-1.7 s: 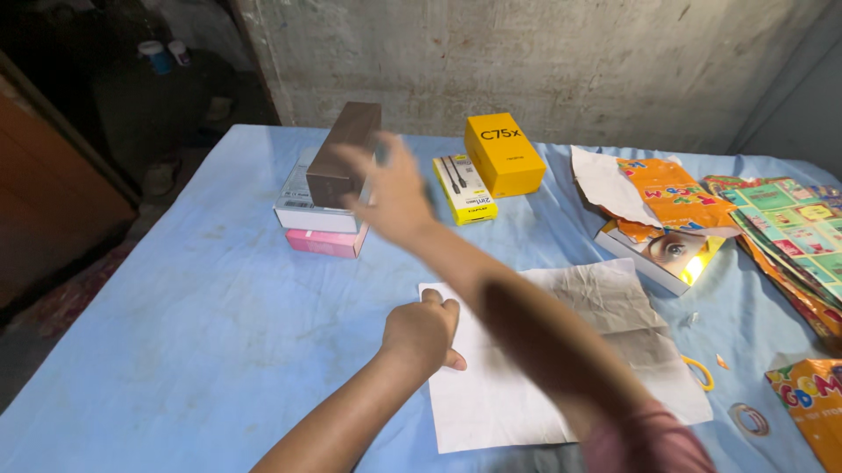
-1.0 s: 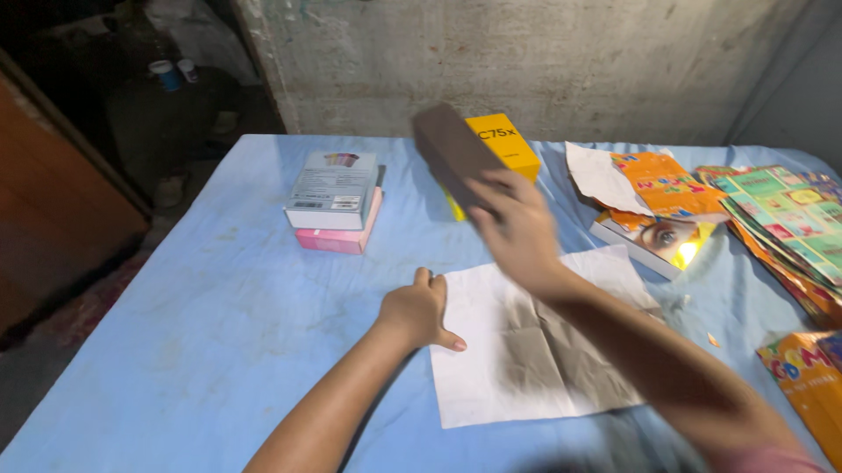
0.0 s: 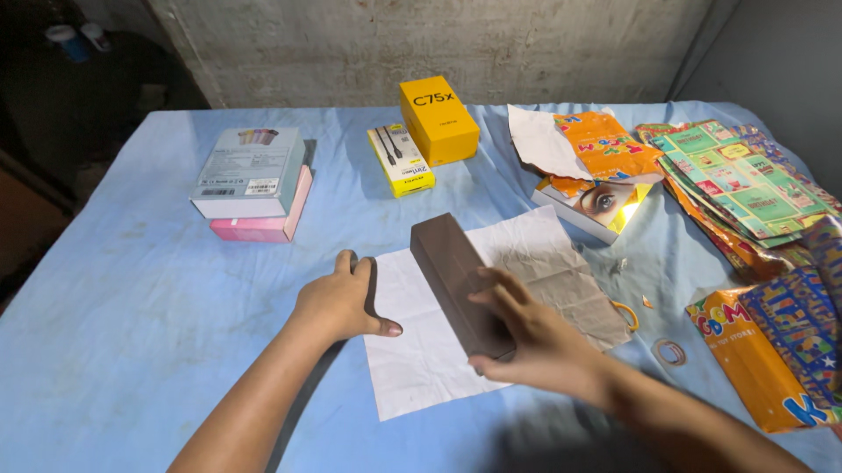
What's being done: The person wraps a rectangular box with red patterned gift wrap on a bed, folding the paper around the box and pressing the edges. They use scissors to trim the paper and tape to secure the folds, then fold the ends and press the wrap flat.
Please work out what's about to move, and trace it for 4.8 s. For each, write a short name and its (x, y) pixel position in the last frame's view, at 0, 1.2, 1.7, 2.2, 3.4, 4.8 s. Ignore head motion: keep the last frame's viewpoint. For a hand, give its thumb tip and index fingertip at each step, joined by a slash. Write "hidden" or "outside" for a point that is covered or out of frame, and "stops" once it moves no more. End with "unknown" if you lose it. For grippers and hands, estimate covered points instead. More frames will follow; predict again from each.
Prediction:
long dark brown box: (462, 289) (474, 278) (347, 199) stops
flat yellow and white cable box: (400, 159) (400, 159) (400, 159) (403, 157) (480, 288) hidden
red patterned gift wrap sheet with white back: (489, 313) (489, 311) (491, 301) (489, 303) (479, 308) (501, 299)
left hand: (394, 341)/(362, 264) (395, 343)/(366, 259) (398, 342)/(357, 263) (401, 347)/(354, 278) (397, 349)/(354, 277) (441, 303)/(434, 270)
right hand: (477, 367)/(474, 298) (479, 351)/(493, 296) (356, 206)/(358, 192) (402, 182)/(424, 162) (524, 343)/(480, 303) (516, 354)/(505, 277)

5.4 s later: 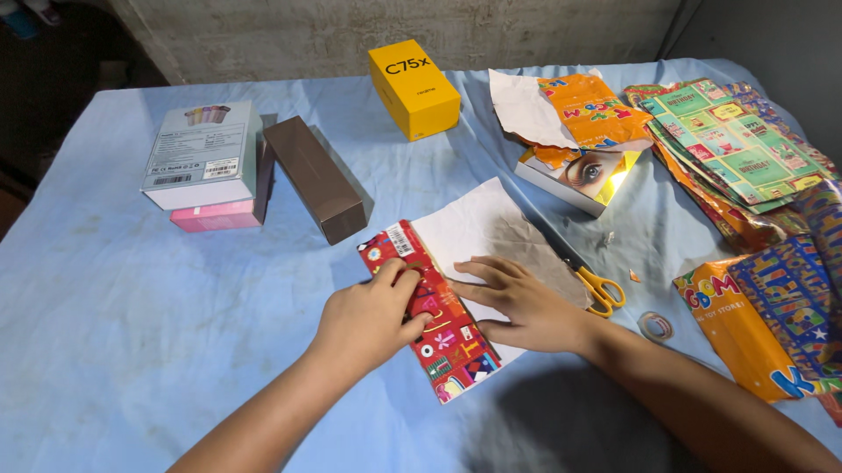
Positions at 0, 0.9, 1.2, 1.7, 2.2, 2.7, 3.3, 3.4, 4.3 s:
small clear tape roll: hidden hidden hidden hidden hidden (445, 273) (432, 287) (433, 290) (451, 307)
left hand: (425, 321)/(410, 279) (419, 327)/(409, 271) (421, 329)/(395, 243) (418, 328)/(393, 246) (422, 329)/(394, 242) (394, 296)/(402, 240) (421, 312)/(430, 249) (425, 300)/(431, 252) (443, 291)/(441, 288)
right hand: (481, 333)/(447, 285) (473, 353)/(448, 274) (474, 352)/(447, 274) (476, 359)/(442, 272) (444, 310)/(422, 267) (451, 321)/(430, 275) (454, 275)/(451, 255) (450, 282)/(450, 273) (454, 306)/(448, 271)

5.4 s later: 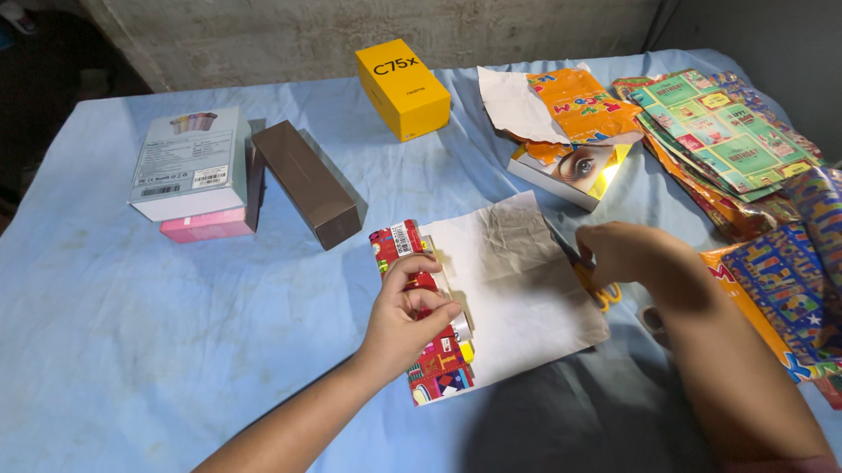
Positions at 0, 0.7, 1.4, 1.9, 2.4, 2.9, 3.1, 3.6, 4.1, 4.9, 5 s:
yellow-handled scissors: (583, 267) (582, 242) (573, 207) (503, 241) (505, 267) (496, 288) (514, 263) (517, 276) (558, 276) stops
small clear tape roll: (455, 321) (453, 320) (455, 320) (458, 318) (460, 318) (462, 323) (460, 322) (458, 323) (457, 325) (413, 337) hidden
left hand: (453, 310)/(436, 273) (453, 307)/(437, 264) (454, 307)/(439, 262) (458, 303)/(442, 260) (459, 305)/(442, 261) (462, 310)/(449, 263) (462, 307)/(448, 260) (459, 309)/(445, 258) (459, 313)/(452, 264) (423, 277)/(410, 247) (394, 263)/(387, 250)
right hand: (599, 291)/(589, 260) (606, 254)/(597, 238) (577, 230)/(557, 190) (500, 255)/(483, 237) (535, 276)/(517, 256) (518, 292)/(501, 260) (537, 269)/(530, 239) (546, 280)/(545, 281) (462, 264)/(458, 268) (473, 274)/(476, 273) (472, 267)/(471, 265)

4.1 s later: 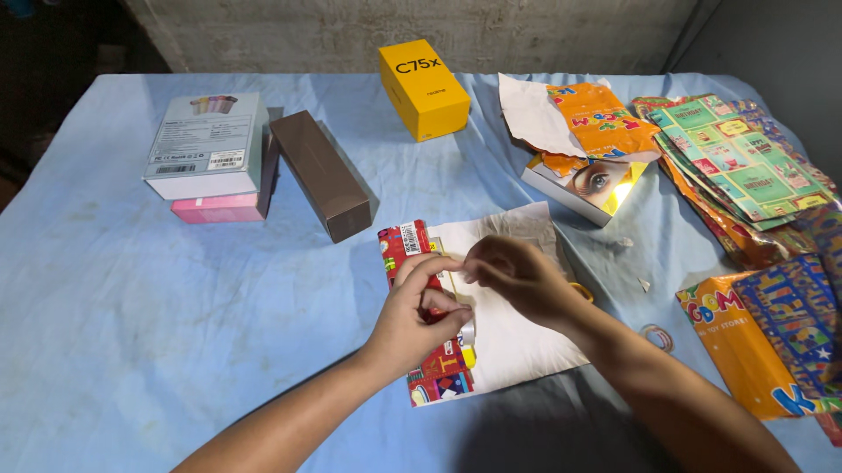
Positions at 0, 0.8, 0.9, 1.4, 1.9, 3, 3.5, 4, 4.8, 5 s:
small clear tape roll: (462, 328) (418, 339) hidden hidden hidden hidden hidden hidden hidden hidden
left hand: (464, 317)/(461, 267) (431, 278)/(419, 247) (402, 263)/(396, 248) (422, 325)/(419, 266) (427, 320)/(418, 268) (431, 324)/(425, 270) (431, 324)/(426, 269) (431, 323)/(427, 273) (431, 323)/(425, 268) (429, 323)/(427, 265)
right hand: (470, 267)/(466, 271) (479, 278)/(482, 277) (479, 271)/(477, 269) (469, 316)/(462, 239) (472, 322)/(458, 233) (475, 270)/(462, 265) (456, 262)/(462, 256) (450, 259)/(460, 264) (442, 257)/(466, 267) (449, 260)/(474, 268)

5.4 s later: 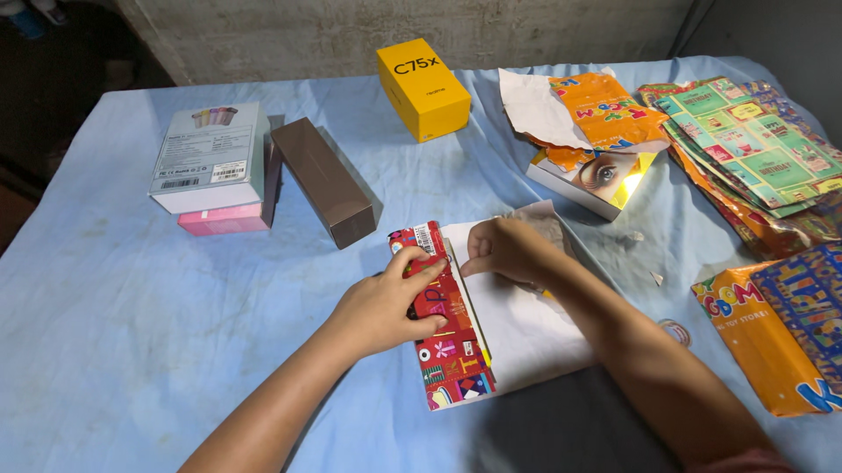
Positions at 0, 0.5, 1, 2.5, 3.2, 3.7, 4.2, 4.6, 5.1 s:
yellow-handled scissors: (543, 292) (543, 292) (543, 292) (543, 292) (540, 287) (531, 272) (512, 290) (517, 292) hidden
left hand: (439, 327)/(437, 266) (440, 328)/(436, 236) (422, 341)/(424, 221) (440, 294)/(436, 293) (438, 299)/(437, 251) (436, 299)/(434, 249) (440, 307)/(447, 257) (442, 310)/(452, 253) (452, 317)/(457, 255)
right hand: (463, 275)/(478, 262) (476, 261)/(485, 251) (458, 307)/(448, 282) (446, 301)/(435, 246) (557, 268)/(546, 253) (562, 280)/(546, 264) (547, 313)/(508, 291) (550, 310)/(518, 295) (476, 276)/(475, 255)

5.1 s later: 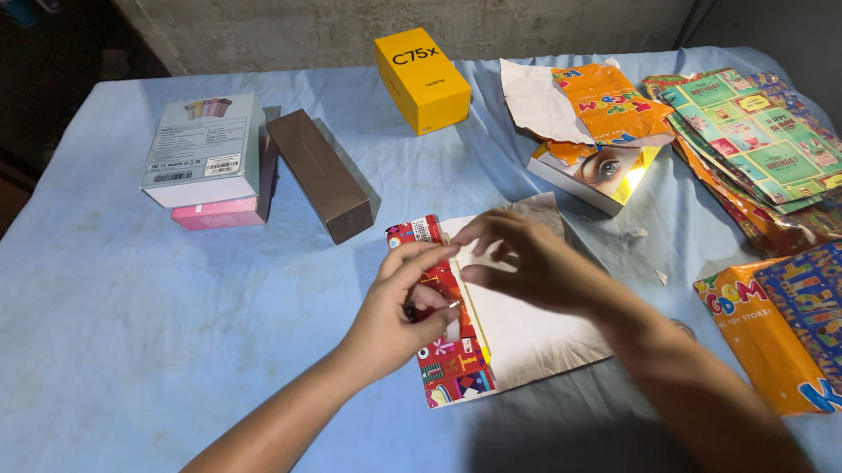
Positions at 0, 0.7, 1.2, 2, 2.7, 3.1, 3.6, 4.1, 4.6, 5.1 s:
left hand: (450, 314)/(456, 251) (389, 287)/(412, 251) (431, 327)/(446, 304) (434, 337)/(444, 308) (427, 335)/(450, 303) (430, 334)/(448, 300) (433, 334)/(450, 300) (431, 337)/(441, 296) (442, 334)/(466, 300) (452, 339)/(455, 327)
right hand: (475, 272)/(474, 251) (483, 300)/(488, 304) (466, 299)/(474, 301) (466, 301)/(480, 302) (477, 306)/(480, 302) (477, 303)/(476, 288) (480, 302)/(482, 278) (501, 285)/(492, 257) (490, 345)/(452, 256) (515, 287)/(498, 231)

